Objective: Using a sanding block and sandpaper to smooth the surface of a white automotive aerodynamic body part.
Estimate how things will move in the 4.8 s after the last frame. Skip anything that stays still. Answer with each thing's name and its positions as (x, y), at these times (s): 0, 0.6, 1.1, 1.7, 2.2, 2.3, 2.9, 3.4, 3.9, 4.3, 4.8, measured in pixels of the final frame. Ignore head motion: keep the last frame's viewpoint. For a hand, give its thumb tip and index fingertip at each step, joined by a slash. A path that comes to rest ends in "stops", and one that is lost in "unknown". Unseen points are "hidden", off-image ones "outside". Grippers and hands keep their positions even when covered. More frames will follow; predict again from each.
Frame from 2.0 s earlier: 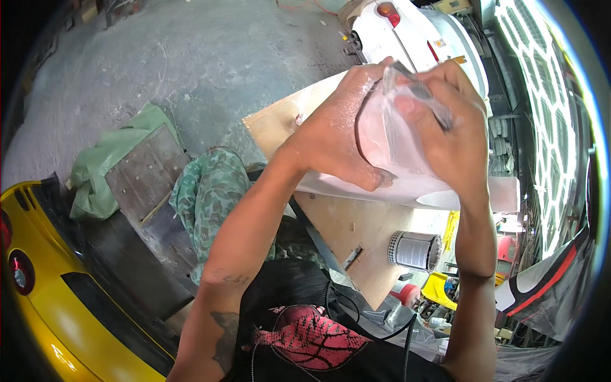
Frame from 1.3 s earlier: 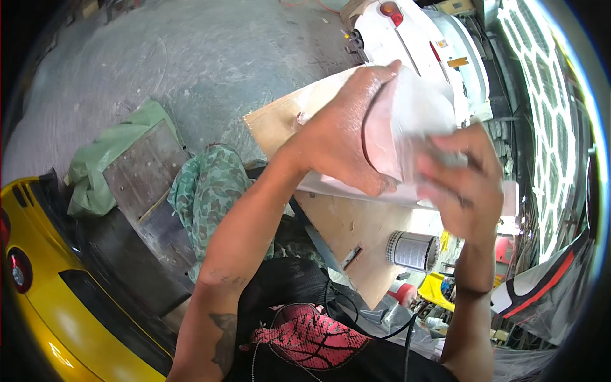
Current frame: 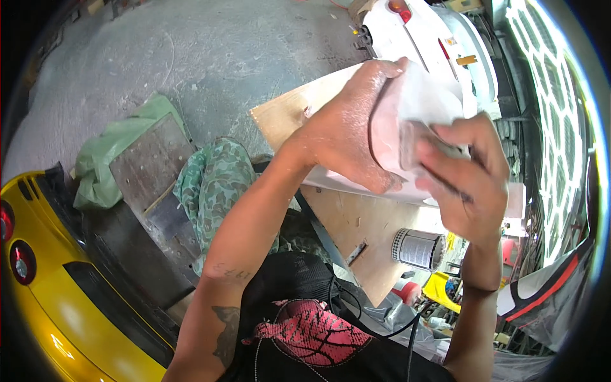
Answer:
wooden sanding block wrapped in sandpaper: (418, 148) (417, 159) (417, 96) (368, 91) (440, 113) (442, 112) (420, 98) (428, 147) (392, 244) (408, 328) (392, 311)
left hand: (391, 179)/(398, 75) (394, 187)/(399, 72) (394, 180)/(398, 70) (382, 183)/(397, 85) (367, 162)/(371, 96) (342, 97)/(326, 55) (390, 179)/(403, 66) (394, 188)/(405, 68) (327, 259)/(317, 160) (395, 361)/(411, 292) (390, 361)/(387, 252)
right hand: (422, 143)/(419, 117) (424, 134)/(419, 113) (420, 128)/(414, 100) (388, 125)/(394, 101) (435, 140)/(439, 114) (432, 140)/(437, 113) (428, 143)/(415, 107) (417, 146)/(403, 106) (434, 281)/(411, 234) (459, 319)/(450, 231) (434, 309)/(426, 179)

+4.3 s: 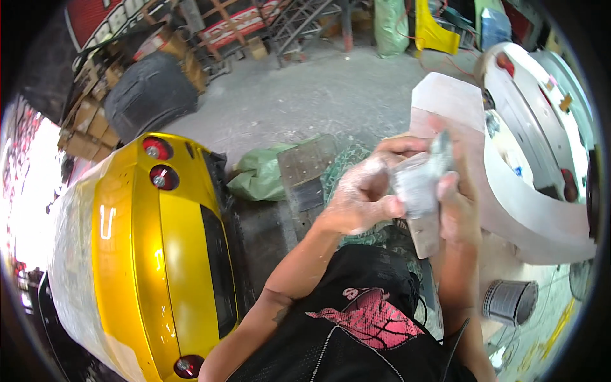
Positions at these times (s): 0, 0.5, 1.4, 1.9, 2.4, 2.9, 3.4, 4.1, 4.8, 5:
wooden sanding block wrapped in sandpaper: (420, 196) (412, 188) (399, 103) (414, 102) (409, 96) (402, 116) (403, 99) (399, 111) (394, 96) (395, 112)
left hand: (402, 212)/(416, 159) (397, 206)/(405, 143) (401, 121)/(396, 104) (420, 118)/(410, 117) (407, 115)/(396, 116) (403, 120)/(393, 125) (401, 112)/(391, 121) (401, 109)/(389, 118) (382, 74)/(382, 79) (387, 80)/(387, 86)
right hand: (452, 173)/(434, 123) (430, 166)/(426, 112) (464, 73)/(463, 58) (445, 85)/(444, 79) (446, 90)/(445, 80) (444, 88)/(445, 77) (443, 90)/(443, 79) (443, 92)/(444, 82) (441, 88)/(445, 78) (443, 92)/(446, 83)

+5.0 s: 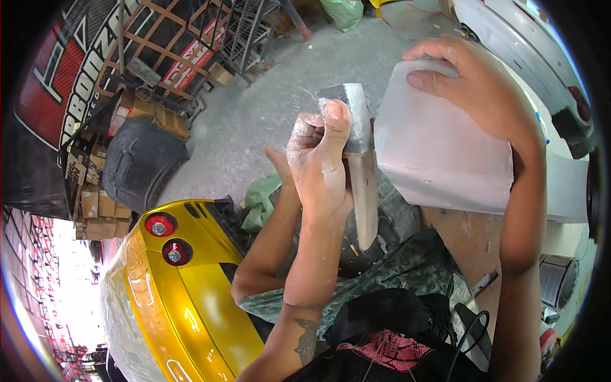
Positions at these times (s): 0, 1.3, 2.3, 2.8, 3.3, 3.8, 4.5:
wooden sanding block wrapped in sandpaper: (360, 155) (368, 176) (369, 123) (382, 238) (363, 169) (382, 155) (375, 154)
left hand: (329, 109)/(335, 117) (351, 118)/(347, 155) (340, 72)/(342, 101) (385, 245)/(394, 196) (377, 183)/(371, 148) (394, 161)/(382, 161) (374, 167)/(364, 173)
right hand: (424, 83)/(425, 63) (420, 74)/(419, 56) (419, 78)/(419, 56) (443, 67)/(436, 58) (448, 61)/(443, 50) (434, 67)/(430, 57) (427, 74)/(426, 62)

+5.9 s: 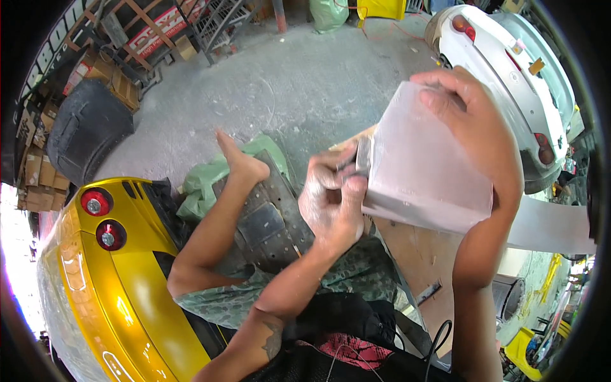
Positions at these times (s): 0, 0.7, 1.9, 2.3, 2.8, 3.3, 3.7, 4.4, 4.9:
wooden sanding block wrapped in sandpaper: (361, 158) (374, 134) (370, 136) (375, 56) (381, 251) (336, 158) (392, 87) (357, 117) (263, 223)
left hand: (362, 164)/(339, 172) (387, 167)/(372, 164) (380, 160)/(365, 167) (379, 76)/(370, 88) (356, 229)/(370, 194) (359, 190)/(350, 149) (396, 129)/(387, 132) (337, 103)/(334, 109) (207, 185)/(236, 157)
right hand: (425, 93)/(421, 82) (432, 87)/(423, 81) (428, 90)/(422, 82) (432, 88)/(424, 83) (446, 86)/(439, 79) (453, 86)/(443, 76) (442, 86)/(431, 78) (432, 84)/(427, 75) (456, 160)/(467, 112)

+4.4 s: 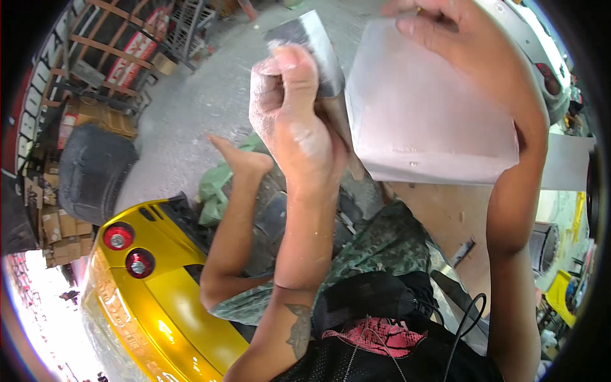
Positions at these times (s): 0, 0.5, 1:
wooden sanding block wrapped in sandpaper: (327, 84) (263, 223) (341, 234)
left hand: (296, 75)/(297, 83) (194, 202)/(218, 163) (308, 221)/(304, 217)
right hand: (406, 20)/(397, 12) (461, 108)/(459, 43) (349, 272)/(335, 239)

